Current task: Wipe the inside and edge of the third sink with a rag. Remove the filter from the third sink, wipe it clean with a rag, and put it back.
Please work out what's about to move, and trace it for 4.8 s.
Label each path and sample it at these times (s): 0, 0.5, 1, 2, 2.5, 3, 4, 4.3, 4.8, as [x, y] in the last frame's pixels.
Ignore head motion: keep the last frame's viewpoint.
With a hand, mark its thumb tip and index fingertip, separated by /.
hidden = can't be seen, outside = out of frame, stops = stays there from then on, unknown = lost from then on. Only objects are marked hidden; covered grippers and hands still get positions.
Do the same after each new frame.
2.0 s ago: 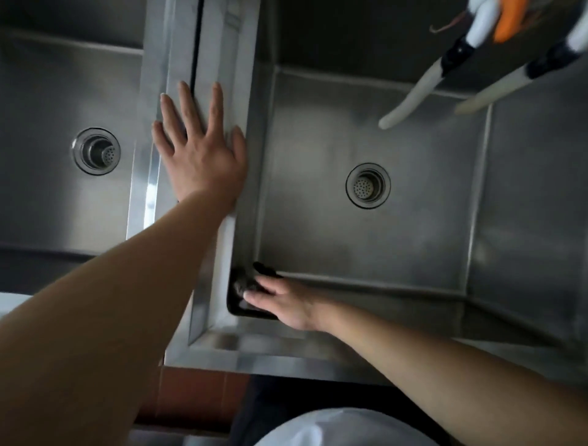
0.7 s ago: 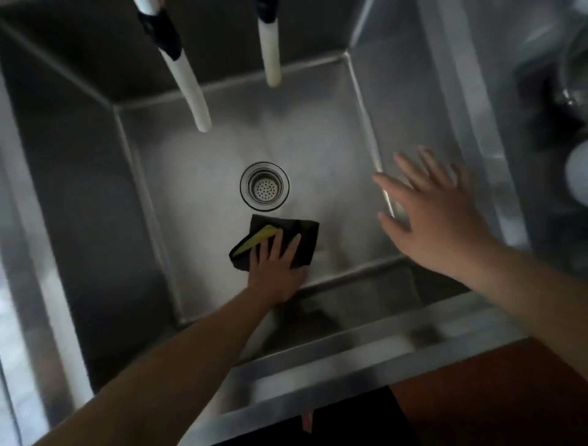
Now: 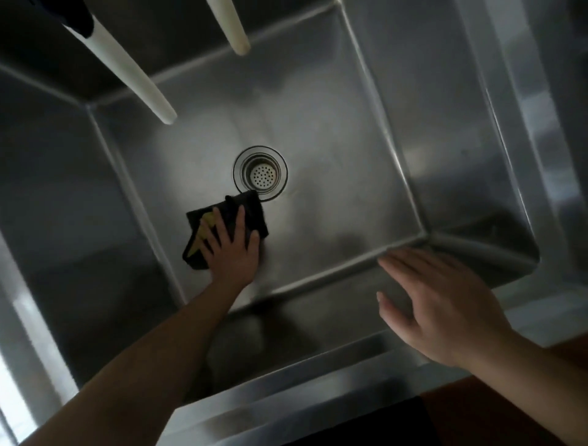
dark grey and yellow rag: [225, 228] [313, 99] [356, 209] [332, 108] [369, 186] [198, 143] [295, 222] [286, 215] [326, 222]
left hand: [254, 233]/[237, 210] [348, 108]/[337, 82] [382, 249]/[400, 224] [372, 115]/[362, 90] [371, 212]/[384, 196] [232, 149]/[218, 125] [262, 201]/[260, 173] [256, 171]/[208, 141] [243, 175]/[238, 176]
right hand: [380, 296]/[387, 269] [384, 297]/[387, 266] [415, 155]/[408, 111] [441, 24]/outside [434, 26]/outside [325, 186]/[308, 144] [329, 199]/[326, 176] [266, 241]/[251, 215] [315, 217]/[316, 202]

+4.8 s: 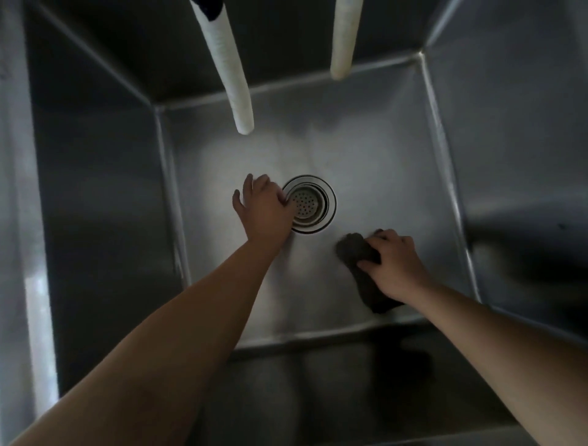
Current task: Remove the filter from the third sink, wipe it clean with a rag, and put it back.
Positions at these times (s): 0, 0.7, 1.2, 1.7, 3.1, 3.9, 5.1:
dark grey and yellow rag: [366, 269] [343, 252] [351, 263] [355, 247] [381, 278] [381, 278] [384, 272]
perforated metal sink filter cup: [306, 203] [308, 220] [321, 240] [325, 249] [299, 239] [305, 202] [307, 205]
left hand: [290, 202]/[285, 202] [310, 231]/[302, 206] [310, 252]/[319, 215] [321, 241]/[326, 253] [283, 245]/[300, 236] [267, 236]/[249, 213] [367, 283]/[370, 243]
right hand: [359, 262]/[361, 245] [332, 241]/[331, 226] [331, 259]/[346, 211] [343, 245]/[344, 211] [355, 299]/[345, 213] [306, 221]/[295, 181] [391, 276]/[387, 254]

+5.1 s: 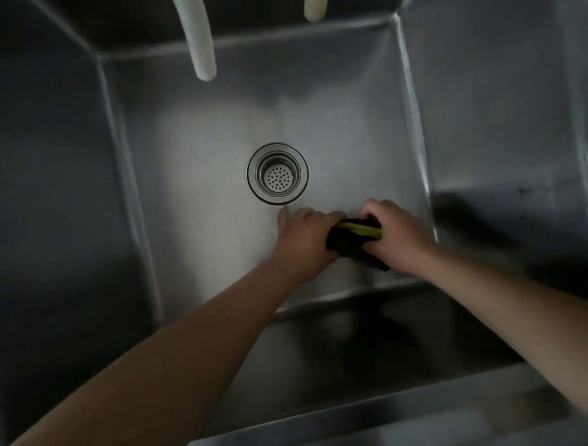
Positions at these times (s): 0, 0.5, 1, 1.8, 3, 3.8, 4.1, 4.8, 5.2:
dark grey and yellow rag: [356, 241] [324, 253] [268, 233] [272, 262] [226, 251] [476, 274] [474, 288] [492, 284] [387, 351]
left hand: [340, 253]/[343, 213] [292, 252]/[301, 230] [289, 246]/[279, 207] [272, 296]/[289, 265] [207, 293]/[237, 262] [473, 279]/[466, 278] [457, 297]/[459, 303] [493, 286]/[481, 267] [376, 360]/[387, 336]
right hand: [362, 246]/[359, 224] [327, 257]/[319, 231] [310, 246]/[319, 189] [338, 260]/[343, 193] [533, 324]/[577, 266] [517, 278]/outside [511, 282]/outside [515, 282]/outside [528, 283]/outside

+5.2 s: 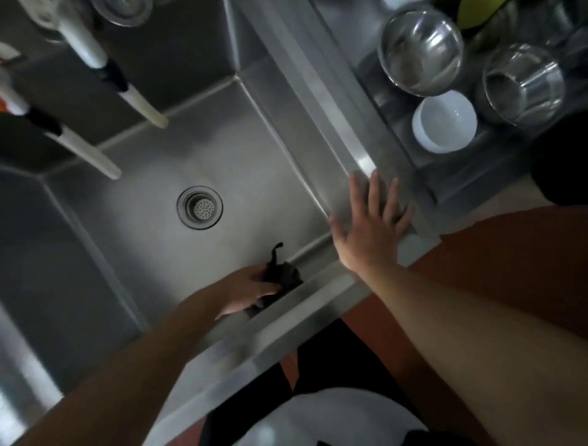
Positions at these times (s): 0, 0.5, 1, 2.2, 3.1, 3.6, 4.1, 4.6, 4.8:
dark grey and yellow rag: [277, 282] [210, 339] [488, 305] [333, 93] [330, 109] [398, 294] outside outside outside
left hand: [277, 291]/[282, 277] [222, 308]/[222, 298] [361, 247]/[351, 225] [298, 271]/[260, 257] [300, 272]/[268, 259] outside/[120, 440] outside outside outside
right hand: [334, 217]/[359, 176] [270, 318]/[275, 268] [386, 252]/[371, 214] [310, 116]/[302, 83] [316, 126]/[310, 85] [378, 276]/[381, 241] [213, 404]/[193, 366] outside/[73, 444] outside/[78, 440]

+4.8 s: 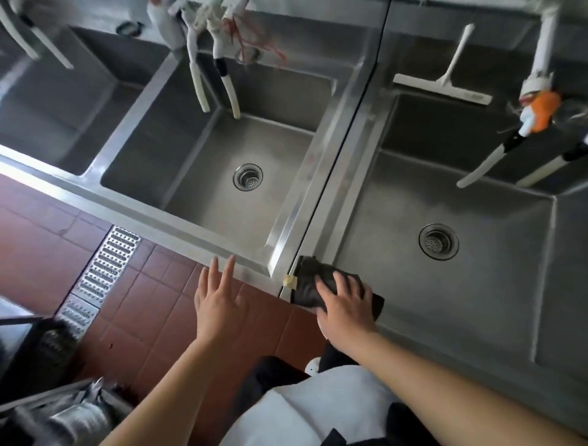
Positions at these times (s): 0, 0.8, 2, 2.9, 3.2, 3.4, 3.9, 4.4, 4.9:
dark grey and yellow rag: [329, 288] [240, 314] outside outside outside outside outside hidden hidden
left hand: [241, 295]/[231, 256] [272, 339]/[301, 283] [447, 350]/[475, 360] outside outside outside [363, 352]/[356, 292] [78, 318]/[71, 282] outside
right hand: [316, 307]/[317, 276] [336, 261]/[323, 267] outside outside outside outside [448, 388]/[469, 338] [115, 325]/[135, 283] outside

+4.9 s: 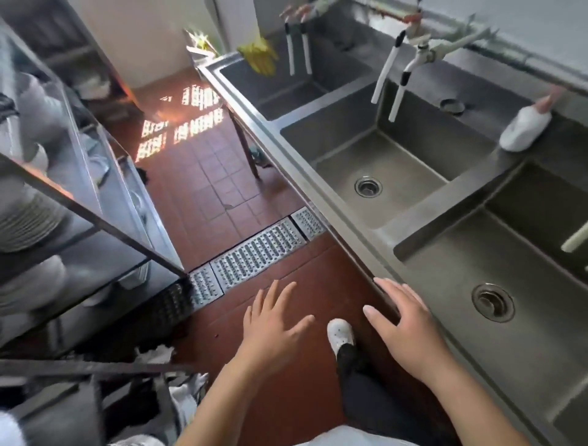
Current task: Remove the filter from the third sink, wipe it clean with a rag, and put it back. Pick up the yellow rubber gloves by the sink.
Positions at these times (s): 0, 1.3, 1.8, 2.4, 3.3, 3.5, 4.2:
yellow rubber gloves: [260, 56] [260, 56] [258, 48] [263, 59] [229, 33] [232, 46] [240, 120]
left hand: [310, 310]/[292, 277] [180, 75]/[175, 72] [192, 44]/[195, 44] [197, 37]/[204, 38] [216, 6]/outside [216, 15]/[218, 13] [224, 74]/[244, 83]
right hand: [365, 305]/[371, 275] [224, 66]/[234, 64] [235, 47]/[241, 41] [246, 44]/[248, 47] outside [219, 8]/[226, 2] [217, 84]/[231, 84]

